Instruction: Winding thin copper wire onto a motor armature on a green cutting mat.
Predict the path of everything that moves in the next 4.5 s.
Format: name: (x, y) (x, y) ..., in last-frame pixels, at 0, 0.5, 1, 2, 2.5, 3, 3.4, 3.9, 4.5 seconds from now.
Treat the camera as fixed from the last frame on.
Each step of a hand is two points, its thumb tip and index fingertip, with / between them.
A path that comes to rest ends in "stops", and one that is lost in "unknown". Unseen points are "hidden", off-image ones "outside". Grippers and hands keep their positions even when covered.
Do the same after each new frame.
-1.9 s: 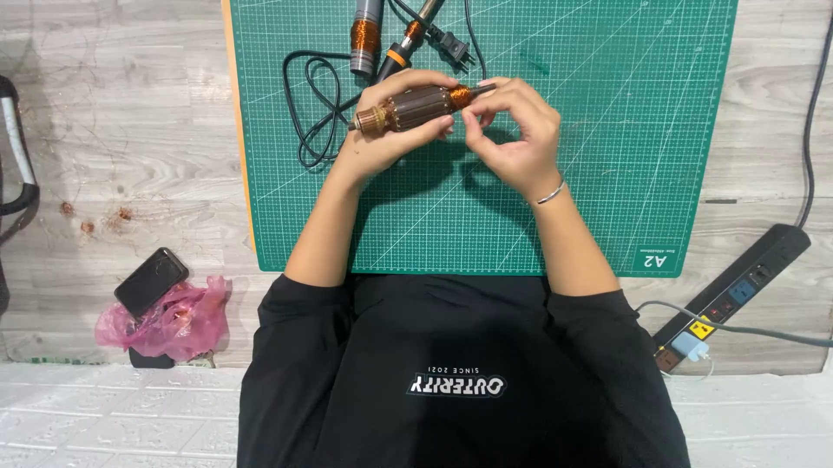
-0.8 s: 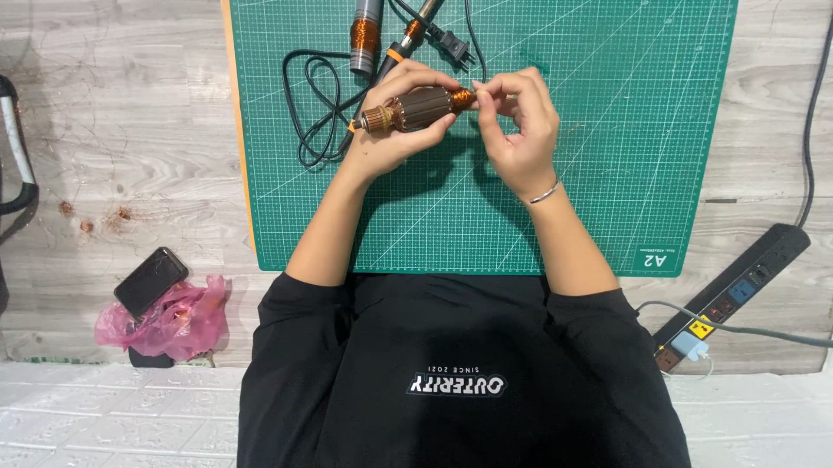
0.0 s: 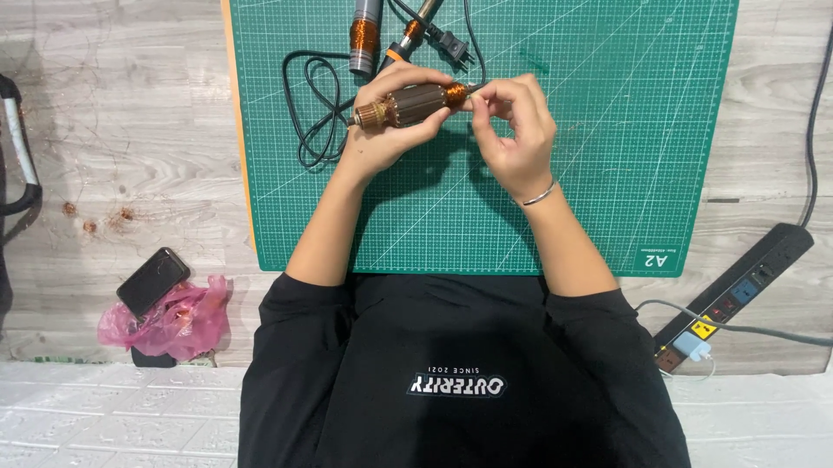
motor armature with copper windings: (415, 104) (412, 111) (408, 94) (383, 84) (333, 69) (328, 67) (330, 69) (352, 82) (313, 104)
thin copper wire: hidden hidden hidden hidden (492, 129) (517, 132) (510, 131) (461, 135) (456, 161)
left hand: (448, 111)/(448, 83) (444, 118)/(448, 95) (444, 99)/(442, 69) (422, 85)/(407, 64) (377, 72)/(356, 48) (370, 70)/(349, 47) (374, 72)/(353, 49) (393, 94)/(376, 65) (358, 136)/(342, 98)
right hand: (476, 99)/(479, 95) (471, 99)/(474, 97) (459, 112)/(462, 107) (462, 107)/(460, 97) (549, 150)/(535, 143) (569, 134)/(565, 130) (555, 138)/(555, 141) (500, 142)/(507, 147) (506, 173)/(500, 170)

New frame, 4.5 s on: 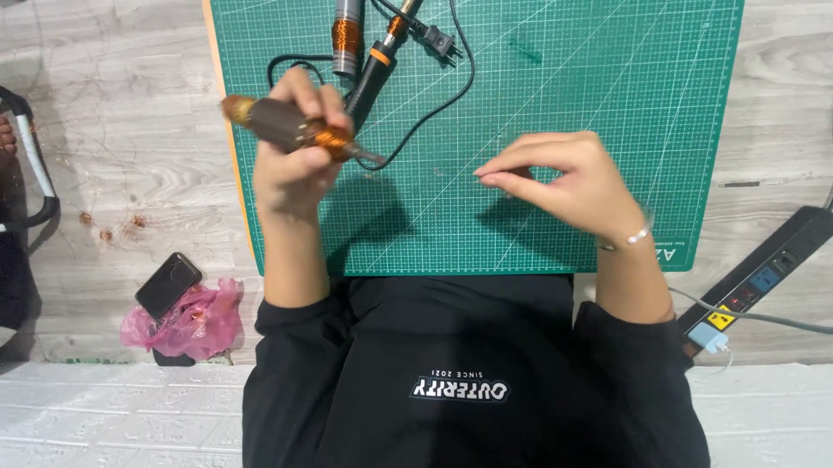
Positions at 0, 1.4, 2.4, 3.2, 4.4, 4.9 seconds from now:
motor armature with copper windings: (282, 125) (165, 195) (191, 174) (186, 161) stops
thin copper wire: (436, 172) (443, 202) (368, 215) stops
left hand: (331, 154)/(313, 116) (202, 204)/(183, 179) (232, 178)/(211, 149) (226, 164)/(206, 136) (224, 153)/(209, 130) (228, 153)/(208, 129)
right hand: (487, 182)/(481, 179) (546, 198)/(549, 195) (464, 258)/(444, 231) (468, 228)/(450, 208) (486, 224)/(469, 220) (474, 225)/(461, 203)

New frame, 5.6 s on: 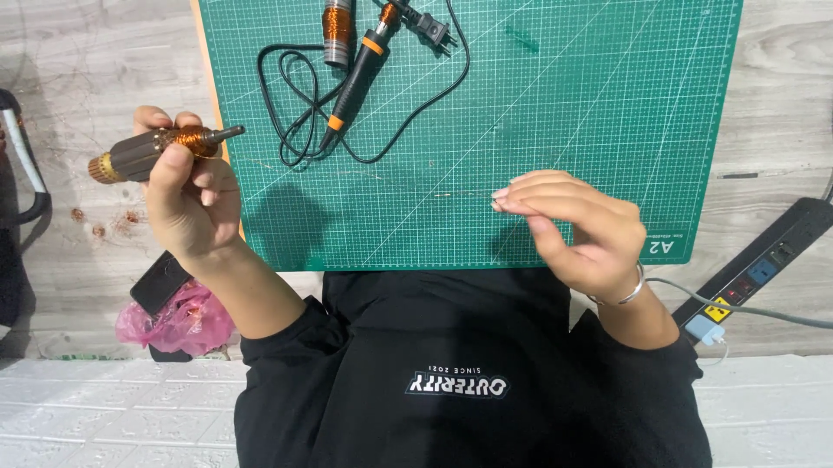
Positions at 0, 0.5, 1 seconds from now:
motor armature with copper windings: (143, 155) (138, 156) (119, 148)
thin copper wire: (364, 178) (366, 168) (345, 159)
left hand: (184, 146)/(160, 130) (175, 149)/(154, 131) (154, 141)/(133, 120)
right hand: (527, 210)/(512, 208) (530, 192)/(511, 187) (500, 195)/(477, 173)

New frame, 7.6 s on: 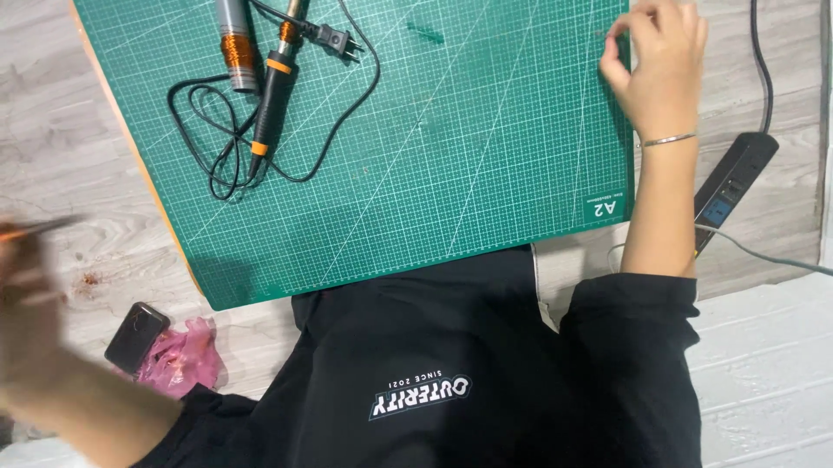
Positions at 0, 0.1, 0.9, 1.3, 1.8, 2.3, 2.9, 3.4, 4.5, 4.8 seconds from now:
motor armature with copper windings: (10, 234) (26, 241) (385, 316) (389, 317) (382, 319) (378, 325) (367, 318) (369, 315) (360, 291) (364, 304)
thin copper wire: hidden hidden (468, 266) (466, 264) (463, 272) (460, 277) (454, 286) (452, 290) (478, 280) (458, 297)
left hand: (54, 244)/(15, 206) (99, 243)/(66, 201) (430, 302)/(441, 272) (432, 312)/(446, 282) (450, 318)/(446, 303) (445, 325)/(445, 315) (438, 336)/(437, 320) (435, 337)/(437, 320) (418, 347)/(421, 319) (420, 359)/(426, 331)
right hand: (611, 41)/(615, 38) (600, 50)/(604, 46) (485, 264)/(497, 258) (479, 267)/(489, 266) (479, 265)/(482, 264) (486, 274)/(480, 270) (469, 266)/(478, 281) (457, 269)/(476, 284) (508, 203)/(477, 210) (465, 287)/(449, 288)

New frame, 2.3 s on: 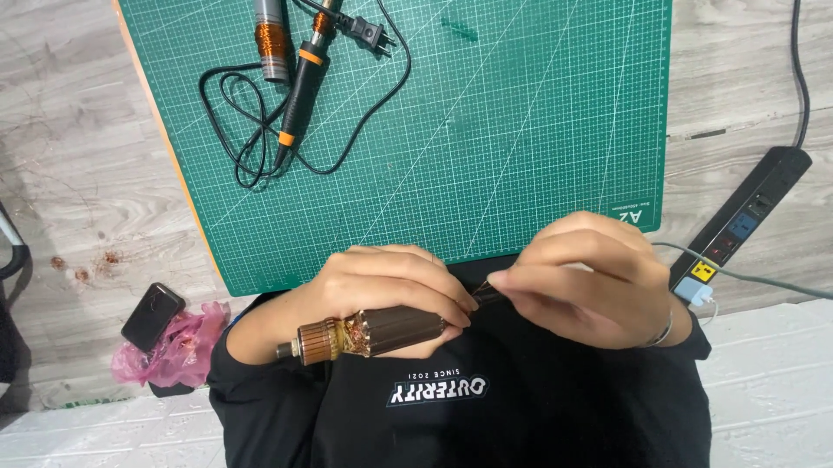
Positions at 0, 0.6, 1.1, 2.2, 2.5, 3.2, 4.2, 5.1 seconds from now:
motor armature with copper windings: (397, 329) (387, 322) (389, 319) (381, 295) (385, 308) (371, 297) stops
thin copper wire: (480, 286) (474, 294) (471, 298) (499, 290) (477, 306) (454, 291) stops
left hand: (464, 334)/(466, 324) (457, 345)/(458, 329) (454, 345)/(458, 329) (436, 353)/(440, 326) (437, 366)/(445, 339) (426, 355)/(432, 326) stops
right hand: (506, 284)/(501, 280) (489, 274)/(498, 290) (477, 277)/(496, 294) (535, 215)/(501, 219) (485, 296)/(468, 295) (483, 293)/(475, 283) (467, 277)/(460, 274) (462, 296)/(461, 287)

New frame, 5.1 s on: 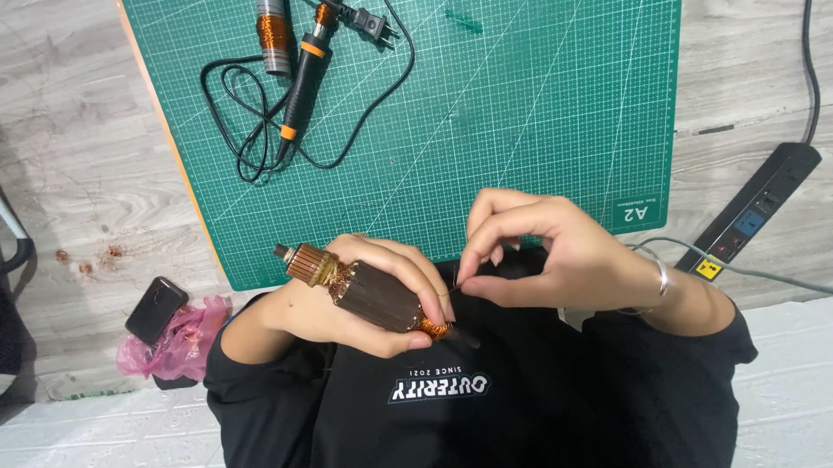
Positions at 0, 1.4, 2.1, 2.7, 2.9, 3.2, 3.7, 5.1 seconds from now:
motor armature with copper windings: (375, 296) (362, 295) (354, 299) (380, 310) (377, 303) (373, 295) (372, 297) (336, 274)
thin copper wire: (453, 287) (444, 283) (437, 280) (461, 291) (457, 301) (452, 285) (450, 273) (436, 261)
left hand: (432, 350)/(440, 324) (419, 354)/(423, 325) (414, 352)/(418, 330) (432, 358)/(448, 337) (428, 350)/(444, 328) (427, 340)/(438, 319) (427, 347)/(437, 323) (386, 325)/(396, 304)
right hand: (466, 293)/(465, 284) (443, 274)/(436, 266) (451, 261)/(452, 253) (479, 274)/(463, 267) (472, 285)/(456, 279) (470, 269)/(454, 263) (465, 295)/(472, 302) (477, 236)/(478, 203)

